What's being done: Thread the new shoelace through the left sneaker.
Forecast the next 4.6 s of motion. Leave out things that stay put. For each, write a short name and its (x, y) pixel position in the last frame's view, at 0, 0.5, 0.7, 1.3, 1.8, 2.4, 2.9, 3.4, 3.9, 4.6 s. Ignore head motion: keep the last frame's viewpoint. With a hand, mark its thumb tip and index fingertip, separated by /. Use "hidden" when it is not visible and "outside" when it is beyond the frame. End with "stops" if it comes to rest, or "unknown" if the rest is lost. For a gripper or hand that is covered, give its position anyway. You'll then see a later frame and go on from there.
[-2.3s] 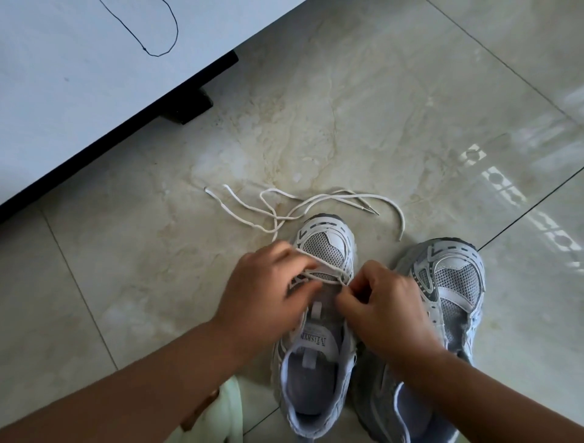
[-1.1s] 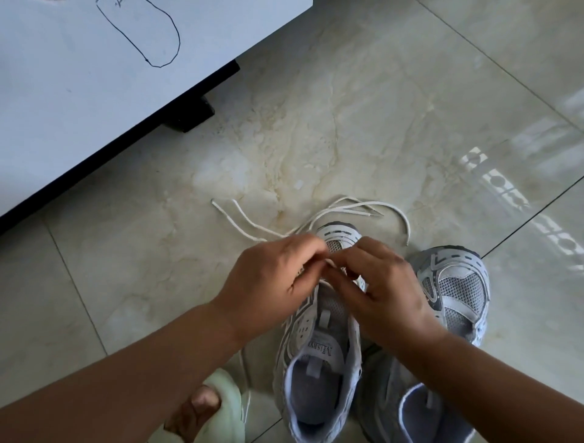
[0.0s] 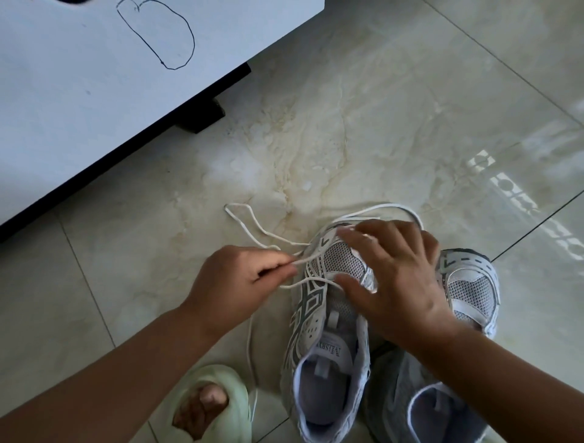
white shoelace: (308, 260) (308, 260) (300, 274) (312, 283) (319, 287) (315, 288) (326, 287) (319, 282) (348, 298) (329, 279)
left hand: (297, 265)/(298, 257) (281, 279)/(303, 277) (281, 273)/(299, 261) (314, 277)/(317, 275) (311, 274)/(297, 284) (315, 285)/(308, 290) (321, 290)/(312, 288) (323, 282)/(308, 294) (331, 280)/(329, 260) (343, 240)/(347, 215)
right hand: (335, 272)/(340, 234) (355, 260)/(361, 244) (331, 291)/(341, 291) (328, 294)/(331, 297) (320, 288)/(322, 285) (308, 286)/(320, 283) (344, 287)/(356, 293) (334, 307)/(341, 296) (363, 302)/(382, 304) (356, 304)/(360, 304)

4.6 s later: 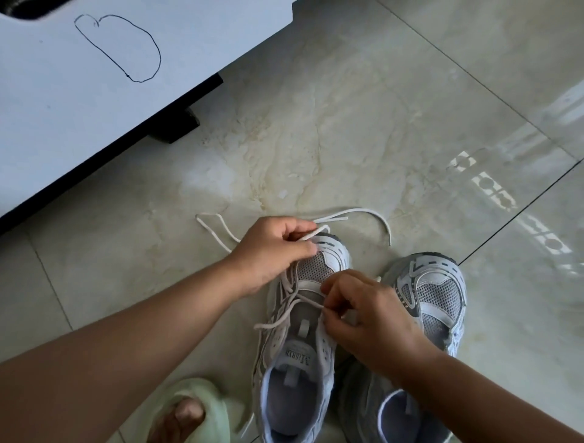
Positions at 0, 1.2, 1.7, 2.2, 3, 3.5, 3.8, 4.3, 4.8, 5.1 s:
grey and white sneaker: (299, 338) (299, 331) (291, 332) (284, 320) (286, 320) (285, 321) (284, 320) (286, 322) (288, 314) (289, 314)
white shoelace: (301, 288) (317, 280) (308, 276) (304, 274) (297, 262) (294, 271) (293, 267) (296, 268) (298, 267) (298, 264)
left hand: (315, 248)/(319, 223) (294, 283)/(306, 260) (294, 284)/(306, 259) (279, 272)/(283, 249) (289, 270)/(286, 250) (291, 270)/(285, 248) (288, 268)/(284, 246) (295, 275)/(281, 246) (292, 266)/(284, 217) (297, 265)/(283, 217)
right hand: (327, 311)/(331, 311) (349, 295)/(353, 296) (315, 285)/(324, 284) (335, 290)/(349, 289) (306, 276)/(312, 280) (293, 281)/(311, 279) (304, 280)/(313, 290) (289, 277)/(320, 294) (315, 295)/(332, 296) (301, 260)/(302, 234)

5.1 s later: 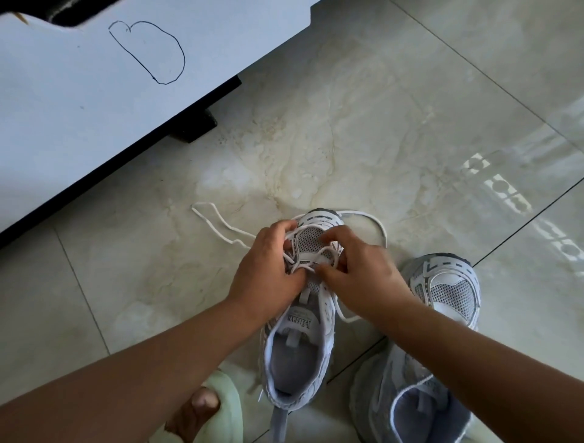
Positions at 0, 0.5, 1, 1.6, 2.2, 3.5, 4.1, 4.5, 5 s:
white shoelace: (313, 261) (316, 271) (310, 263) (319, 271) (327, 276) (300, 259) (300, 242) (292, 241) (291, 243)
left hand: (312, 263)/(298, 215) (301, 259)/(292, 223) (307, 265)/(294, 249) (315, 277)/(302, 264) (322, 283)/(314, 277) (237, 249)/(239, 243) (272, 235)/(274, 227) (243, 224)/(245, 221) (315, 281)/(316, 275)
right hand: (316, 257)/(317, 233) (345, 298)/(356, 303) (313, 263)/(324, 263) (305, 291)/(335, 285) (323, 286)/(338, 290) (360, 259)/(380, 273) (362, 249)/(357, 254) (385, 263)/(356, 263) (341, 261)/(329, 255)

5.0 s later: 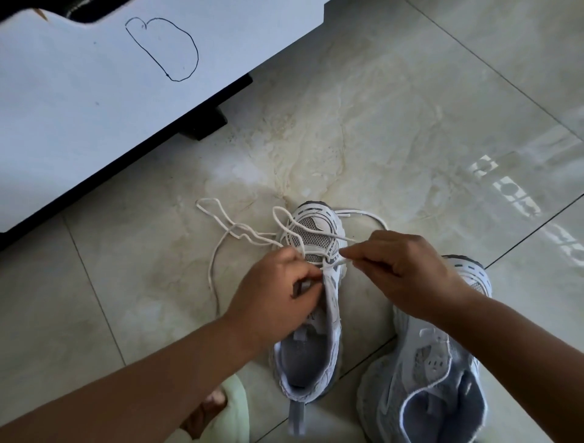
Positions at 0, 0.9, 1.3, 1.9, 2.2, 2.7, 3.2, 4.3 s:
grey and white sneaker: (310, 303) (309, 304) (311, 305) (309, 315) (312, 319) (311, 322) (316, 316) (321, 314)
white shoelace: (301, 242) (295, 239) (296, 241) (304, 252) (303, 269) (306, 245) (308, 273) (309, 277)
left hand: (326, 280)/(326, 275) (329, 269)/(330, 263) (328, 268)/(329, 263) (314, 274)/(313, 276) (256, 282)/(253, 290) (320, 284)/(314, 286) (261, 300)/(255, 297) (261, 285)/(252, 292)
right hand: (352, 261)/(339, 255) (336, 256)/(333, 264) (333, 270)/(343, 271) (323, 280)/(337, 255) (336, 281)/(348, 280) (328, 286)/(340, 293) (343, 286)/(356, 302) (352, 284)/(366, 302)

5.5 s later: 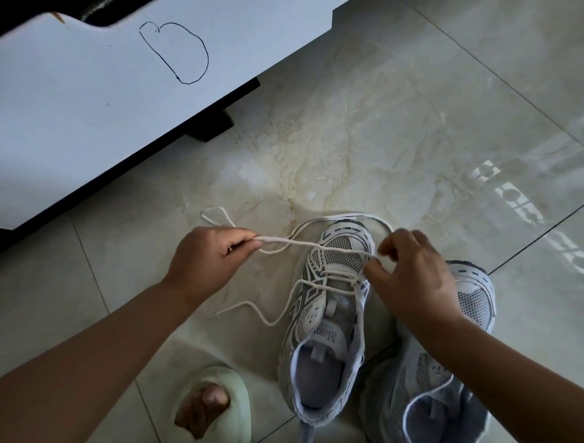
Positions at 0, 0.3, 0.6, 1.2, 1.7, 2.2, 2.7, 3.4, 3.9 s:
white shoelace: (319, 248) (313, 258) (326, 257) (309, 278) (309, 273) (315, 275) (318, 278) (299, 275) (313, 275)
left hand: (262, 238)/(262, 239) (318, 258)/(323, 263) (294, 273)/(315, 281) (294, 269)/(300, 267) (308, 270)/(310, 268) (311, 273)/(311, 274) (322, 282)/(323, 271) (301, 284)/(299, 268) (310, 281)/(301, 267)
right hand: (370, 254)/(379, 251) (322, 265)/(299, 228) (360, 237)/(358, 242) (326, 291)/(339, 313) (318, 283)/(318, 275) (316, 282)/(317, 275) (319, 279)/(316, 282) (302, 291)/(298, 287) (335, 277)/(343, 286)

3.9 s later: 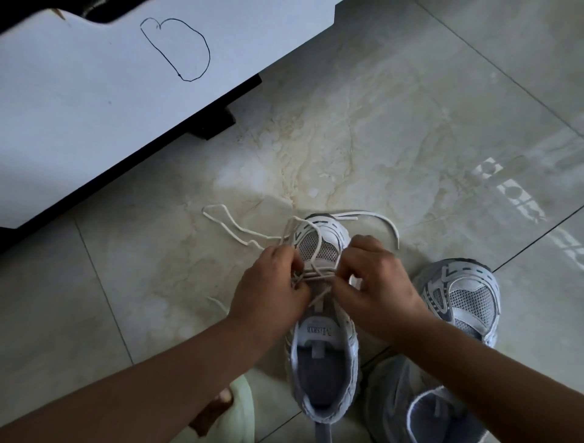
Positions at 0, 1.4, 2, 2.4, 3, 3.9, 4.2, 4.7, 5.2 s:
grey and white sneaker: (320, 318) (311, 298) (310, 298) (311, 297) (315, 301) stops
white shoelace: (317, 273) (311, 254) (322, 257) (320, 260) (340, 247) (332, 250) (342, 258) (341, 254) (340, 252)
left hand: (314, 279)/(305, 265) (297, 257)/(294, 260) (295, 254)/(300, 234) (294, 255)/(296, 248) (333, 261)/(322, 263) (296, 249)/(296, 256) (338, 259)/(338, 256) (340, 259)/(334, 260) (337, 281)/(336, 274)
right hand: (339, 274)/(347, 284) (317, 263)/(318, 251) (361, 263)/(370, 267) (353, 265)/(356, 271) (386, 250)/(348, 253) (376, 247)/(377, 242) (342, 268)/(317, 231) (342, 264)/(336, 259) (351, 270)/(345, 269)

